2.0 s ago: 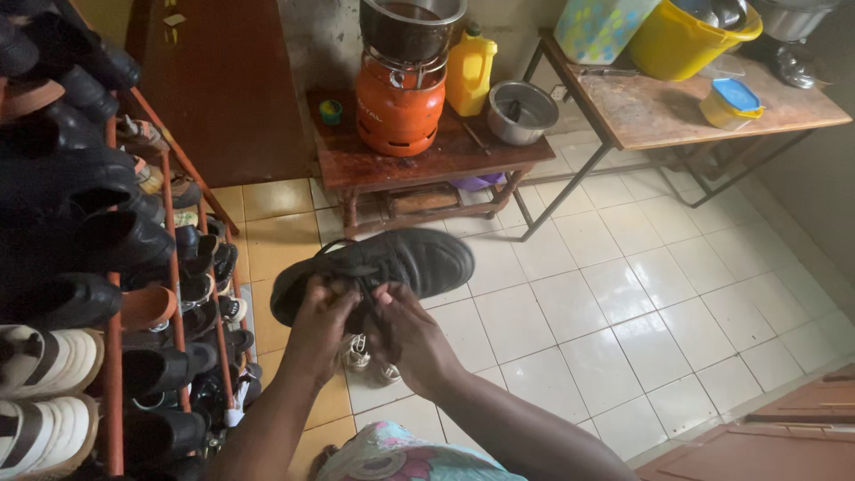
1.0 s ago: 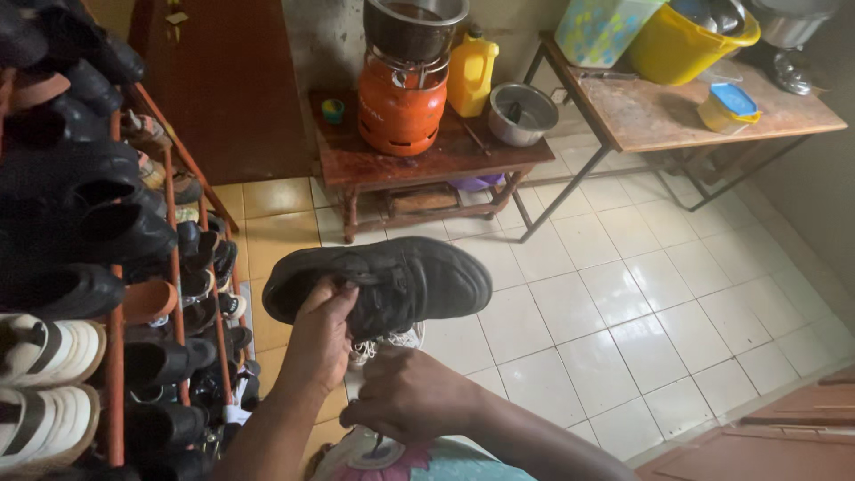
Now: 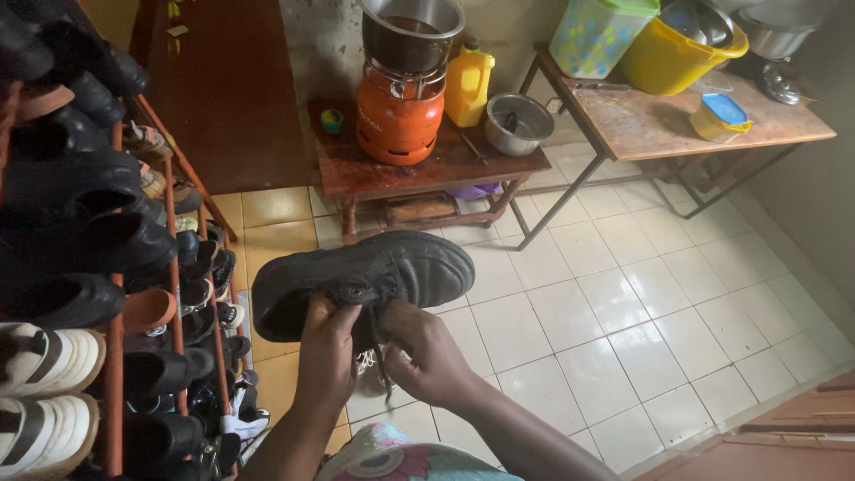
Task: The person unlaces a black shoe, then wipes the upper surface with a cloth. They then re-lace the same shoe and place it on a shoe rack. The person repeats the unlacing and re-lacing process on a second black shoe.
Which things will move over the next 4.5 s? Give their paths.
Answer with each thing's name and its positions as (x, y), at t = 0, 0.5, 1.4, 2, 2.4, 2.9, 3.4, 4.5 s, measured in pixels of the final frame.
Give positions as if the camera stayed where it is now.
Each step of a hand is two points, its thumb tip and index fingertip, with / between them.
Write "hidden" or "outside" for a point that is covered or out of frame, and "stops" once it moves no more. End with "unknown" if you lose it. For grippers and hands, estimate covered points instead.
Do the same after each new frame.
black leather shoe: (366, 281) (364, 283) (362, 274) (378, 298) (401, 335) (389, 355) stops
black shoelace: (378, 327) (369, 308) (371, 329) (377, 337) (410, 307) (417, 324) (401, 316) (418, 324)
left hand: (363, 313)/(369, 287) (348, 296)/(347, 274) (347, 278)/(345, 255) (375, 309)/(370, 296) (392, 333)/(396, 304) (397, 340)/(399, 326) (394, 341)/(394, 326) (392, 336)/(390, 328)
right hand: (389, 352)/(391, 339) (372, 365)/(366, 360) (370, 437)/(366, 415) (410, 340)/(410, 313) (434, 307)/(430, 284) (439, 302)/(428, 295) (419, 326)/(418, 324) (424, 344)/(438, 329)

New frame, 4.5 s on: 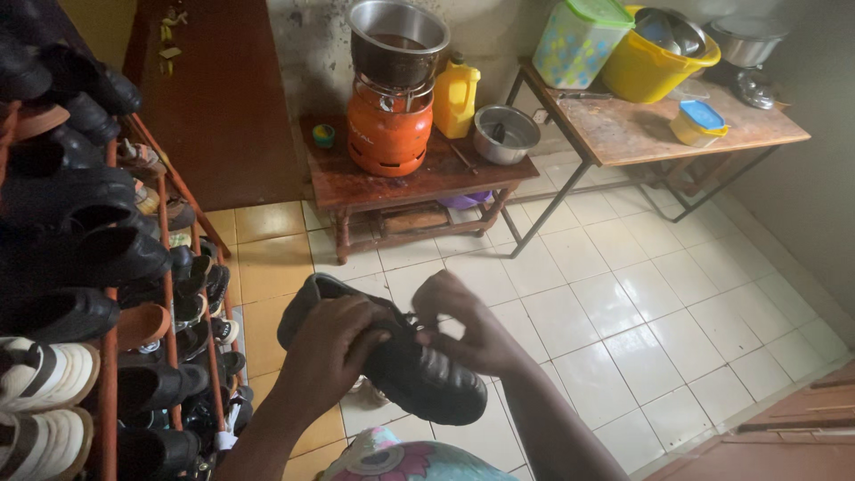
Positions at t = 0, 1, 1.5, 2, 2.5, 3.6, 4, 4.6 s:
black leather shoe: (389, 353) (383, 340) (393, 357) (392, 361) (396, 366) (390, 343) (380, 355) (390, 326)
black shoelace: (412, 322) (404, 310) (408, 335) (428, 307) (411, 339) (404, 337) (410, 301) (398, 315)
left hand: (387, 334)/(384, 326) (372, 334)/(376, 322) (380, 341)/(385, 330) (378, 349)/(384, 334) (386, 345)/(387, 331) (388, 363)/(400, 351) (369, 329)/(385, 313) (364, 320)/(371, 302)
right hand: (417, 340)/(431, 326) (430, 306)/(425, 302) (418, 331)/(401, 314) (452, 273)/(446, 268) (419, 338)/(408, 330) (400, 327)/(396, 316) (391, 332)/(393, 328) (396, 329)/(410, 304)

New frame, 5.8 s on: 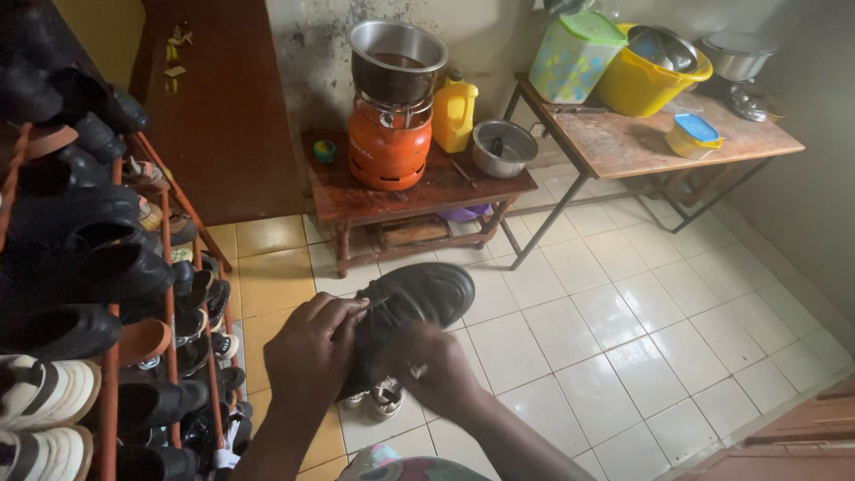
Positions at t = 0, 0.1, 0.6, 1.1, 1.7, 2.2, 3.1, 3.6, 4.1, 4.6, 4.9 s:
black leather shoe: (390, 318) (391, 315) (390, 312) (392, 312) (392, 304) (389, 304) (385, 305) (386, 305) (382, 312) (392, 305) (378, 306)
black shoelace: (378, 321) (369, 327) (389, 318) (376, 334) (383, 328) (400, 381) (391, 385) (369, 337) (386, 392) (363, 386) (349, 400)
left hand: (355, 314)/(360, 305) (350, 314)/(357, 304) (367, 310)/(375, 296) (352, 310)/(364, 298) (357, 309)/(368, 300) (350, 304)/(355, 296) (356, 312)/(370, 298) (345, 312)/(358, 296) (355, 314)/(367, 300) (355, 302)/(362, 297) (344, 309)/(357, 296)
right hand: (388, 367)/(380, 371) (384, 392)/(384, 385) (391, 325)/(394, 307) (376, 417)/(376, 411) (398, 342)/(383, 338) (399, 318)/(410, 304) (379, 314)/(409, 306) (358, 376)/(367, 381) (383, 317)/(401, 315) (370, 391)/(375, 386) (366, 402)/(355, 392)

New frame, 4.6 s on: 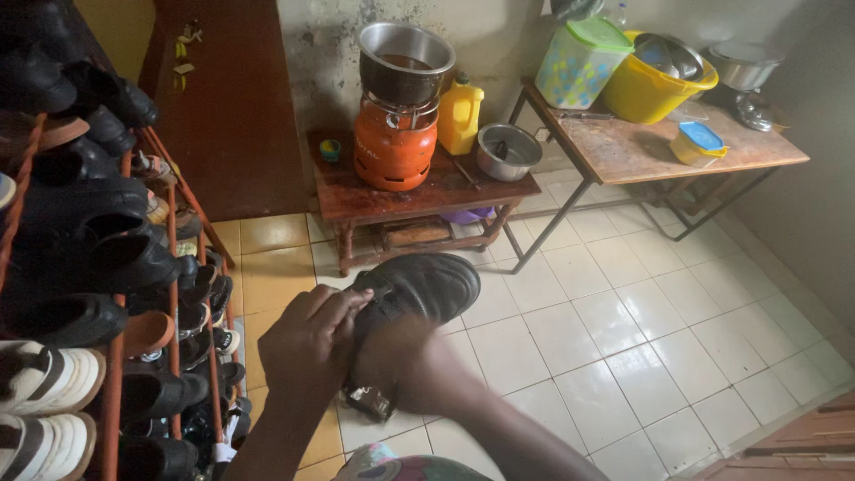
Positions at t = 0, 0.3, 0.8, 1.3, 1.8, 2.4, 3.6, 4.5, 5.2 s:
black leather shoe: (394, 301) (380, 301) (373, 306) (370, 306) (368, 313) (384, 350) (367, 330) (359, 332) (354, 339)
black shoelace: (363, 381) (349, 394) (356, 393) (348, 394) (313, 403) (359, 443) (440, 403) (387, 374) (442, 329)
left hand: (358, 298)/(365, 292) (346, 304)/(360, 291) (342, 308)/(354, 295) (337, 301)/(344, 295) (333, 296)/(326, 290) (391, 344)/(371, 337) (365, 331)/(358, 325) (351, 325)/(347, 320) (351, 330)/(343, 324)
right hand: (370, 386)/(376, 381) (367, 396)/(355, 386) (377, 309)/(387, 305) (354, 415)/(371, 408) (394, 351)/(396, 333) (390, 340)/(386, 328) (518, 338)/(487, 347) (384, 325)/(379, 321) (489, 294)/(459, 297)

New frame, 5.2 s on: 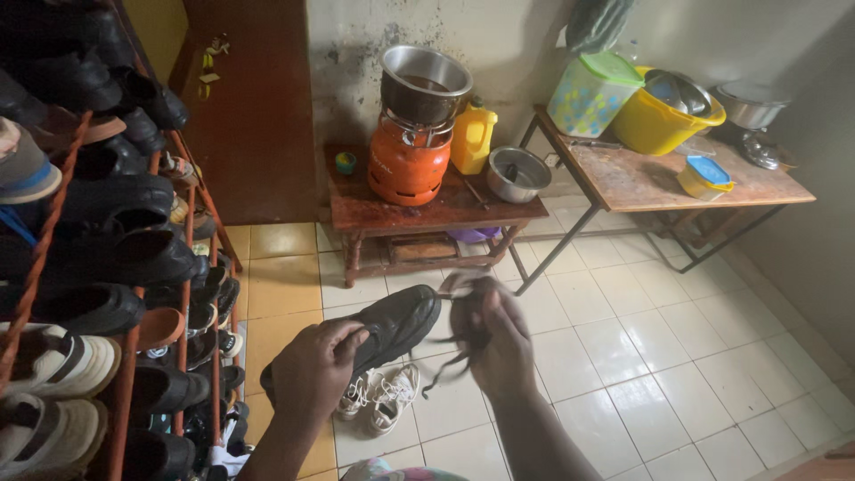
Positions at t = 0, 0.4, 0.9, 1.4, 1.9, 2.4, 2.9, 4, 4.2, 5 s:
black leather shoe: (367, 341) (365, 339) (358, 351) (378, 368) (378, 360) (376, 349) (397, 317) (391, 153) (382, 115) (364, 69)
black shoelace: (454, 334) (392, 373) (428, 367) (412, 349) (384, 348) hidden hidden hidden hidden (393, 173)
left hand: (365, 331)/(357, 325) (362, 330)/(357, 322) (366, 346)/(359, 337) (372, 384)/(380, 372) (354, 365)/(364, 354) (364, 344)/(379, 320) (376, 345)/(387, 324) (413, 224)/(400, 205) (409, 212)/(413, 193) (374, 142)/(386, 123)
right hand: (502, 302)/(472, 305) (377, 346)/(381, 330) (428, 331)/(426, 339) (383, 322)/(371, 308) (387, 341)/(382, 335) (389, 338)/(391, 333) (397, 345)/(399, 338) (421, 191)/(404, 194) (424, 158)/(397, 156) (391, 202)/(389, 177)

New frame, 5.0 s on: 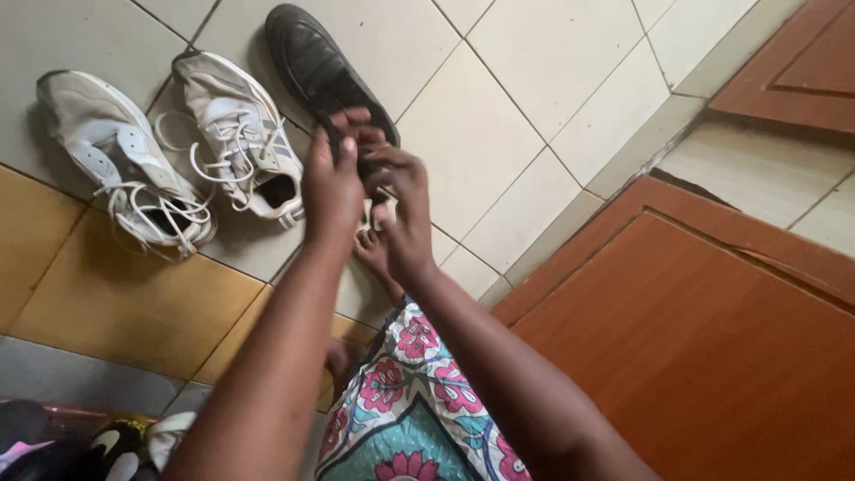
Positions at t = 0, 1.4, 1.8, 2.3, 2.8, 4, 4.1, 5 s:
black shoelace: (374, 174) (388, 110) hidden hidden hidden hidden hidden hidden
second black leather shoe: (107, 280) (107, 280) (107, 280) (107, 280) (107, 280) (107, 280) (361, 218) (415, 190)
left hand: (352, 137)/(364, 115) (354, 139)/(359, 136) (349, 157)/(358, 143) (360, 296)/(372, 268) (396, 333)/(402, 307) (374, 264)/(383, 241) (378, 263)/(388, 237) (387, 301)/(398, 272)
right hand: (374, 206)/(370, 177) (381, 126)/(409, 110) (379, 137)/(389, 95) (382, 286)/(378, 256) (403, 310)/(395, 283) (394, 249)/(393, 225) (400, 233)/(403, 207) (417, 206)/(444, 165)

